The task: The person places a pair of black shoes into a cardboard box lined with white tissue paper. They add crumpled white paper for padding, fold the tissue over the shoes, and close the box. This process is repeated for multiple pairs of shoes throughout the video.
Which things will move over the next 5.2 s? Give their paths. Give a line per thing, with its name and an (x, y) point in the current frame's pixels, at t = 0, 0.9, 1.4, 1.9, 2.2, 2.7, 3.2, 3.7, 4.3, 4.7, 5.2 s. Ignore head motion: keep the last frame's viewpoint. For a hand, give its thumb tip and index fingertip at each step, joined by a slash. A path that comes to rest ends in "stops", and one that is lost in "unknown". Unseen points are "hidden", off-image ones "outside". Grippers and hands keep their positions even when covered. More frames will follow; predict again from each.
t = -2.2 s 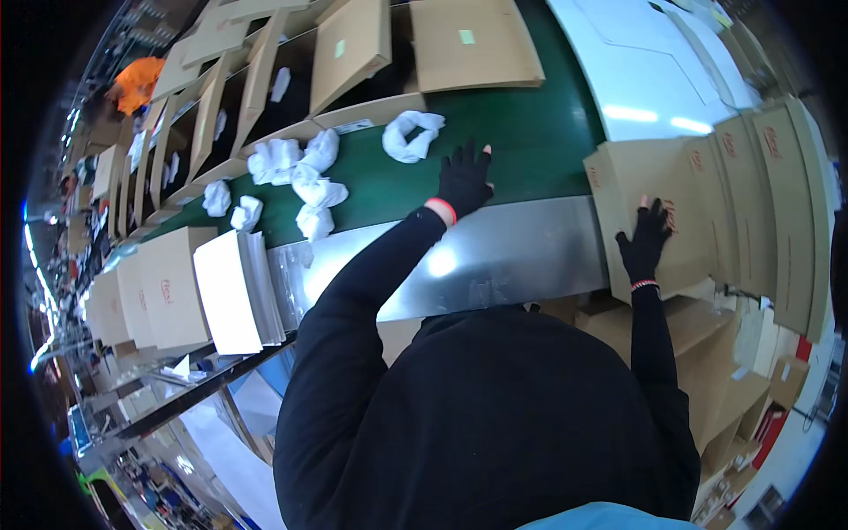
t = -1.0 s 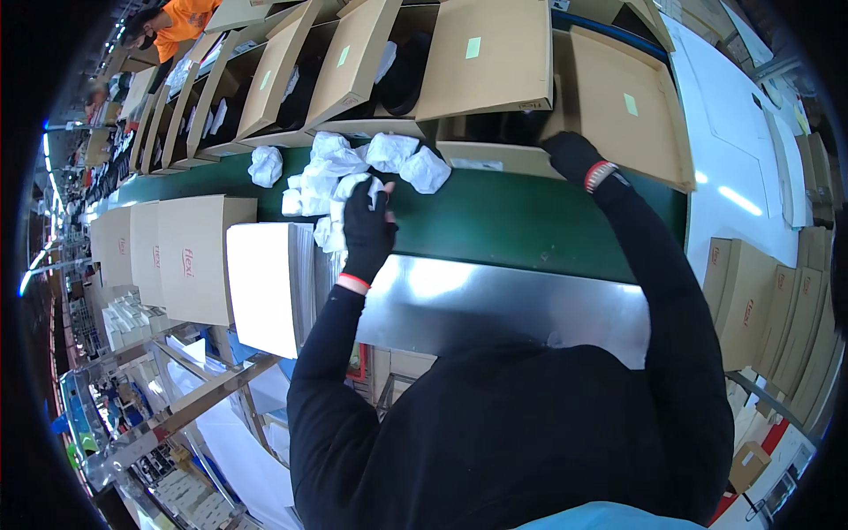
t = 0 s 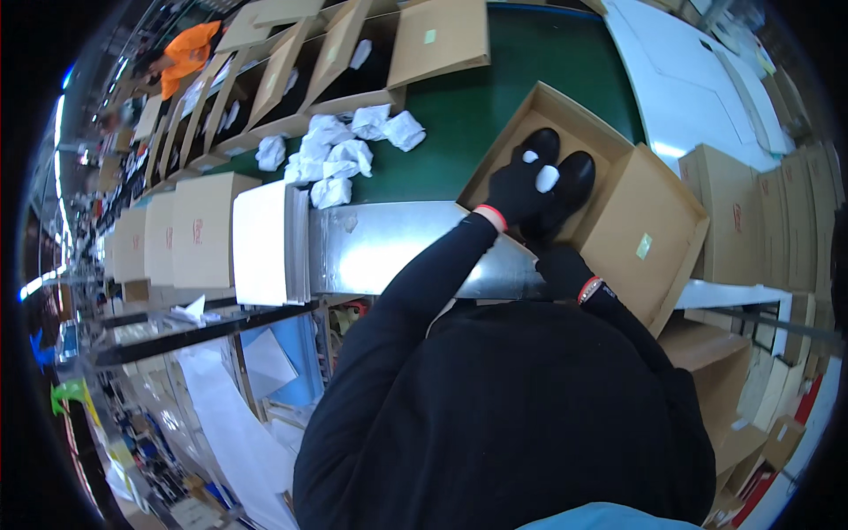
brown cardboard shoe box with hinged lid: (550, 172) (478, 226) (424, 219) stops
black ankle boot: (530, 162) (343, 241) stops
black ankle boot: (563, 192) (383, 241) stops
large white tissue paper sheet: (238, 431) (238, 431) (234, 425) (253, 431) (254, 427) (229, 451) (227, 428) (257, 397) (221, 429) (218, 419) (205, 441)
left hand: (554, 188)/(538, 166) (217, 345)/(228, 337) (206, 368)/(208, 370) (276, 490)/(288, 500) (288, 481)/(295, 482) outside outside outside (213, 385)/(211, 388) (204, 386)/(211, 383) (212, 439)/(217, 429)
right hand: (539, 272)/(541, 269) (524, 273)/(502, 252) (517, 275)/(510, 255) (382, 287)/(376, 278) (286, 367)/(273, 363) (219, 388)/(202, 378) (202, 329)/(193, 315) (202, 314)/(183, 313) (210, 357)/(202, 356) (232, 378)/(226, 374) (198, 392)/(216, 404)

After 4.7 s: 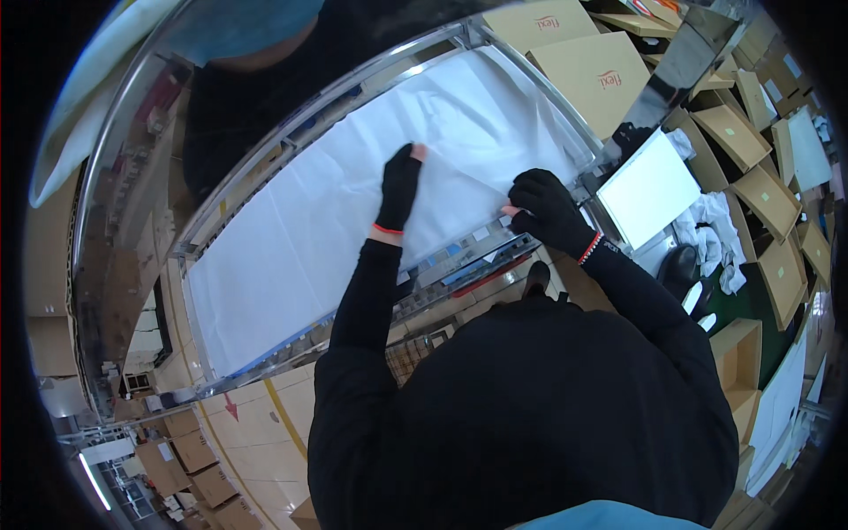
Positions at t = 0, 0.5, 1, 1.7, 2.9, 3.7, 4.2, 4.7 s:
large white tissue paper sheet: (384, 199) (360, 208) (490, 239) (744, 387) (729, 386) (717, 404) (699, 393) (703, 410)
left hand: (423, 149)/(427, 157) (447, 254)/(465, 250) (353, 201)/(336, 182) (733, 315)/(754, 289) (689, 383)/(698, 367) (694, 391)/(703, 374) (668, 342)/(689, 296) (698, 245)/(689, 233)
right hand: (514, 216)/(517, 204) (490, 172)/(448, 200) (674, 273)/(691, 237) (743, 476)/(740, 476) (747, 339)/(761, 332) (681, 425)/(710, 394) (688, 406)/(719, 374) (705, 400)/(720, 384)

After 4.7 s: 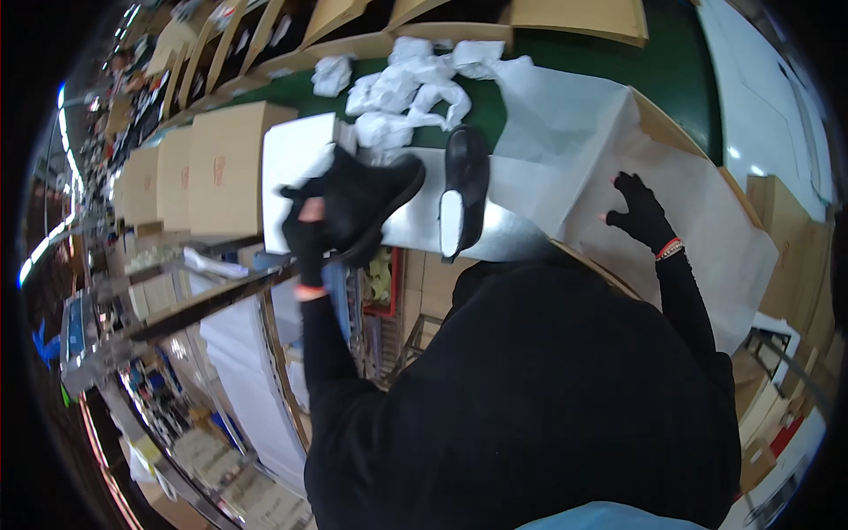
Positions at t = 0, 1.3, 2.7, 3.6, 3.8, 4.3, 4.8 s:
black ankle boot: (360, 199) (622, 165) (629, 163) stops
crumpled white paper wad: (439, 105) (439, 105) (441, 103) (611, 191) (614, 205) (628, 239) (604, 225)
left hand: (315, 201)/(313, 195) (568, 225)/(573, 189) (423, 126)/(427, 109) (624, 242)/(629, 162) (616, 252)/(617, 213) (626, 238)/(620, 213) (597, 255)/(620, 208)
right hand: (602, 221)/(611, 177) (624, 174)/(607, 172) (606, 282)/(599, 254) (621, 224)/(646, 191) (614, 244)/(645, 201) (627, 282)/(638, 230) (622, 272)/(630, 220)

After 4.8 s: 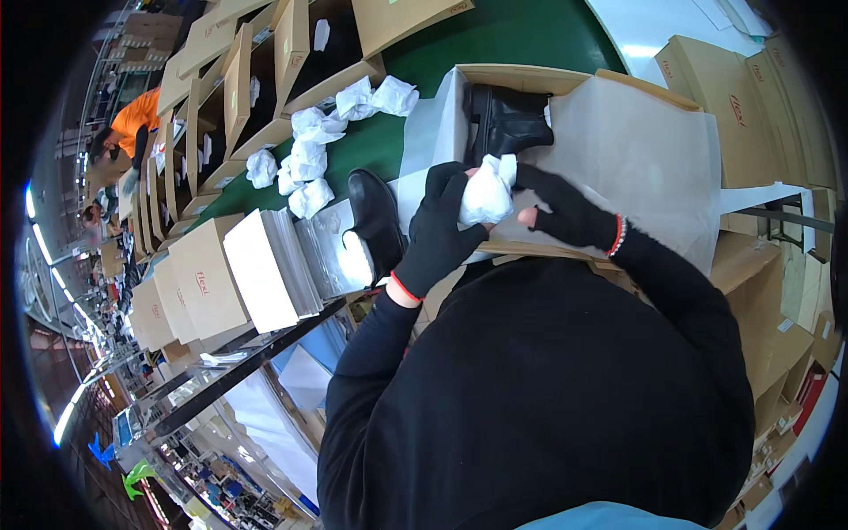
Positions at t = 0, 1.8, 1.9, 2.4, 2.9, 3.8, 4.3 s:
large white tissue paper sheet: (590, 159) (557, 167) (572, 134) (574, 163) (598, 158) stops
white rectangular divider sheet: (260, 272) (260, 272) (260, 272) (260, 272) (277, 267) (246, 226) (255, 270)
left hand: (486, 223)/(477, 169) (519, 180)/(525, 162) (580, 236)/(592, 201) (288, 227)/(289, 225) (260, 288)/(243, 300) (216, 263)/(222, 272) (218, 290)/(219, 294)
right hand: (519, 226)/(505, 172) (488, 150)/(467, 97) (454, 216)/(423, 166) (535, 208)/(516, 144) (465, 209)/(444, 162) (587, 195)/(595, 150) unknown

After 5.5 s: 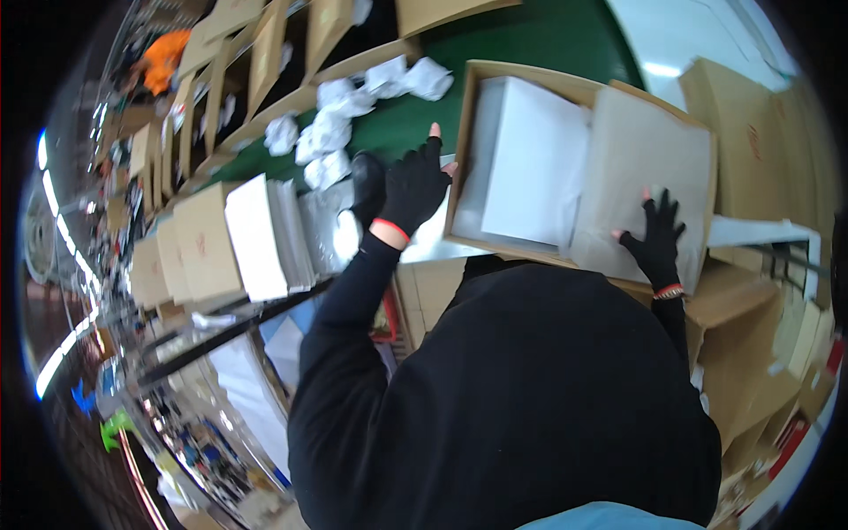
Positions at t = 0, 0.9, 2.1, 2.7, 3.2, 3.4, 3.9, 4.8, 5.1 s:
black ankle boot: (363, 196) (504, 160) (508, 188) (508, 188) (508, 188) (508, 188) (508, 188) hidden hidden
large white tissue paper sheet: (610, 179) (610, 179) (610, 179) (610, 179) (610, 179) (598, 189) (553, 157) (481, 150) (483, 154)
crumpled white paper wad: (326, 168) (326, 168) (323, 173) (481, 153) (543, 91) (557, 103) (536, 96) hidden hidden
left hand: (454, 171)/(431, 132) (506, 156)/(492, 113) (349, 166)/(323, 159) (478, 184)/(459, 126) (534, 108)/(536, 81) (542, 110)/(553, 93) (414, 126)/(421, 110) (409, 203)/(415, 189) (409, 202)/(417, 180)
right hand: (616, 233)/(649, 189) (637, 224)/(653, 200) (546, 195)/(560, 153) (495, 184)/(507, 148) (638, 223)/(662, 212) (622, 231)/(642, 230) (618, 215)/(620, 180) (495, 217)/(469, 146) (534, 197)/(540, 163)

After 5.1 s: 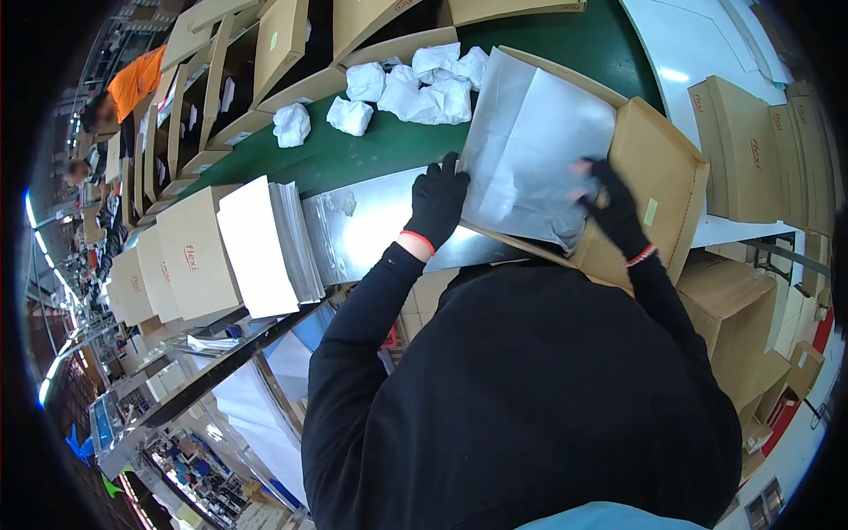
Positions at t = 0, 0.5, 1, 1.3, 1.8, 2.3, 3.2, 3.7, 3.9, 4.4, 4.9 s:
brown cardboard shoe box with hinged lid: (541, 156) (554, 160) (586, 154) (585, 158) (692, 145) (769, 133) stops
large white tissue paper sheet: (537, 156) (557, 160) hidden hidden hidden hidden hidden hidden hidden hidden hidden
bunch of crumpled white paper wads: (417, 90) (417, 90) (417, 90) (417, 90) (417, 90) (417, 90) (276, 151) stops
brown cardboard shoe box with hinged lid: (404, 29) (404, 29) (404, 29) (404, 29) (404, 29) (404, 29) (426, 31) (512, 103) (530, 125) (524, 119) (522, 134)
pair of black ankle boots: hidden hidden hidden hidden hidden (422, 11) (479, 67) (513, 110) (534, 119) (545, 125) (358, 212)
left hand: (451, 201)/(462, 178) (471, 172)/(479, 171) (565, 219)/(528, 184) (552, 224)/(530, 176) (659, 211)/(649, 162) (589, 148)/(600, 109) (297, 142)/(293, 126) (474, 123)/(457, 79) (525, 153)/(518, 99) (543, 133)/(516, 98) (352, 242)/(320, 220)
right hand: (586, 202)/(593, 170) (749, 228)/(737, 217) (655, 180)/(651, 177) (664, 198)/(639, 196) (765, 230)/(762, 203) (729, 159)/(743, 134) (462, 46)/(449, 32) (570, 189)/(559, 181) (546, 222)/(538, 214) (533, 220)/(525, 207) (562, 206)/(552, 187)

